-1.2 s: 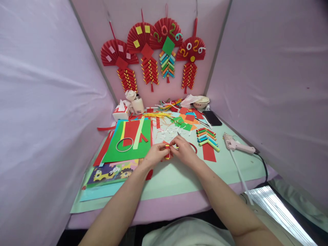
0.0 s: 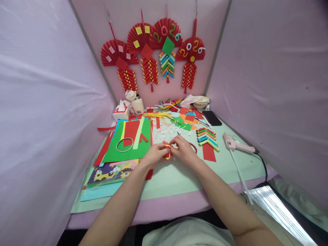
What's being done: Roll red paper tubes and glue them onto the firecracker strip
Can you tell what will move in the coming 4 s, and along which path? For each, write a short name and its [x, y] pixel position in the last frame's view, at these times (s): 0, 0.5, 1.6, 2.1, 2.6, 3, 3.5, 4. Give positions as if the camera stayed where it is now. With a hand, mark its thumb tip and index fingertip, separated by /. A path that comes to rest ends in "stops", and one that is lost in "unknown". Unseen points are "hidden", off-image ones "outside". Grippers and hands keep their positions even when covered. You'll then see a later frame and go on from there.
red paper tube with yellow bands: [168, 152] [167, 152] [167, 151] [167, 151] [163, 148] [160, 145] stops
left hand: [172, 150]/[173, 150] [172, 150]/[173, 149] [171, 151]/[172, 151] [172, 150]/[172, 150] [167, 145]/[168, 144] [162, 141]/[163, 139] stops
right hand: [172, 146]/[171, 146] [172, 146]/[171, 147] [172, 146]/[171, 147] [171, 147]/[171, 149] [170, 151]/[170, 153] [171, 162]/[170, 163] [172, 165]/[170, 166] [175, 157]/[174, 159]

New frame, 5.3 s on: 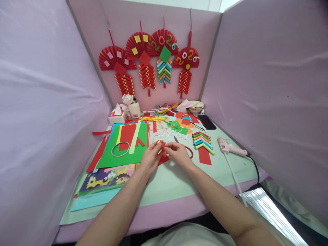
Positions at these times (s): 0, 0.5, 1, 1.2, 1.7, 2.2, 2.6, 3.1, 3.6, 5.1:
red paper tube with yellow bands: [161, 146] [155, 143] [156, 145] [156, 145] [157, 145] [159, 148] [160, 150] [160, 151] [159, 150] [161, 148]
thin white rolling rod: hidden hidden [202, 124] [202, 124] [170, 154] [169, 155] [168, 157] [169, 159] [167, 158] [169, 155]
left hand: [162, 143]/[162, 143] [154, 140]/[153, 140] [156, 141]/[155, 141] [154, 141]/[154, 141] [153, 141]/[154, 142] [158, 144]/[157, 144] [159, 145]/[160, 145] [154, 144]/[160, 146] [159, 146]/[159, 146] [155, 143]/[161, 143]
right hand: [164, 148]/[163, 149] [177, 138]/[174, 135] [202, 128]/[204, 127] [204, 129]/[205, 128] [188, 165]/[178, 159] [176, 161]/[165, 152] [176, 165]/[166, 155] [176, 165]/[167, 156] [175, 165]/[164, 155] [176, 163]/[167, 153]

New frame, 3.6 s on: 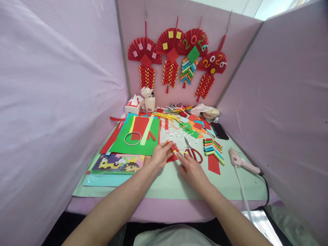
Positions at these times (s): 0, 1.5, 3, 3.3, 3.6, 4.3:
red paper tube with yellow bands: [172, 147] [174, 146] [173, 145] [167, 140] [171, 141] [176, 149]
thin white rolling rod: [178, 156] [180, 154] [179, 156] [201, 161] [212, 127] hidden
left hand: [173, 143]/[173, 143] [169, 139]/[175, 141] [173, 144]/[173, 142] [168, 138]/[166, 137] [173, 141]/[171, 138] [179, 145]/[178, 143]
right hand: [185, 165]/[176, 153] [186, 163]/[179, 152] [186, 167]/[178, 154] [210, 170]/[199, 159] [215, 134]/[216, 130] [178, 157]/[179, 139]

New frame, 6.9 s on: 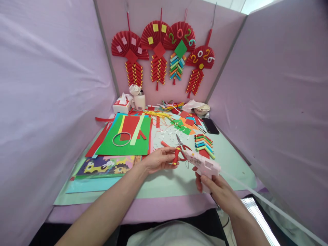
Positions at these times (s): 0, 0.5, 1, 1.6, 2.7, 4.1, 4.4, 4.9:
red paper tube with yellow bands: [176, 156] [176, 156] [176, 156] [176, 156] [176, 153] [204, 150] stops
pink hot glue gun: [203, 165] [200, 165] [200, 165] [200, 165] [203, 164] [231, 153] stops
left hand: [175, 157]/[179, 151] [176, 158]/[179, 152] [176, 157]/[179, 153] [175, 157]/[178, 152] [176, 154]/[177, 147] [205, 151]/[205, 151] stops
right hand: [202, 174]/[199, 184] [197, 173]/[197, 187] [197, 173]/[193, 181] [197, 174]/[194, 185] [199, 171]/[200, 183] [210, 171]/[207, 163] [208, 171]/[206, 163] [208, 172]/[206, 164]

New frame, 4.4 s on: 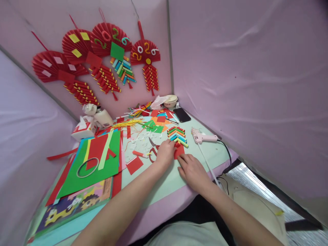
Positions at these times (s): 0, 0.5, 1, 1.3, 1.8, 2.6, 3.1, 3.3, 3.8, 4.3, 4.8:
left hand: [175, 147]/[175, 147] [173, 146]/[174, 147] [175, 146]/[175, 147] [174, 146]/[174, 147] [174, 146]/[175, 148] [174, 147]/[175, 146] [169, 148]/[172, 143] [170, 150]/[172, 145] [170, 151]/[172, 146] stops
right hand: [180, 166]/[177, 159] [180, 167]/[177, 159] [180, 167]/[177, 159] [180, 167]/[177, 159] [180, 167]/[177, 159] [180, 167]/[177, 159] [179, 167]/[177, 158] [180, 167]/[177, 159] [181, 158]/[177, 151] [179, 150]/[173, 144] [185, 146]/[179, 138]

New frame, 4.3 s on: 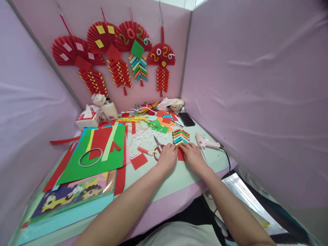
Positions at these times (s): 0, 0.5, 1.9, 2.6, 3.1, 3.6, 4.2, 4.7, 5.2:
red paper square with taped edges: [139, 161] [139, 161] [140, 162] [140, 152] [142, 145] [135, 154] [145, 162] [141, 158] [141, 155]
left hand: [177, 153]/[178, 152] [177, 153]/[177, 152] [139, 164]/[134, 157] [136, 152]/[135, 154] [129, 148]/[134, 150] [131, 150]/[134, 146] [144, 164]/[146, 163] [138, 154]/[140, 153] [135, 152]/[137, 151]
right hand: [185, 152]/[179, 145] [192, 148]/[186, 140] [147, 152]/[145, 151] [146, 148]/[147, 149] [150, 145]/[149, 145] [145, 150]/[141, 148] [145, 151]/[145, 145] [145, 151]/[146, 145] [148, 150]/[148, 144]

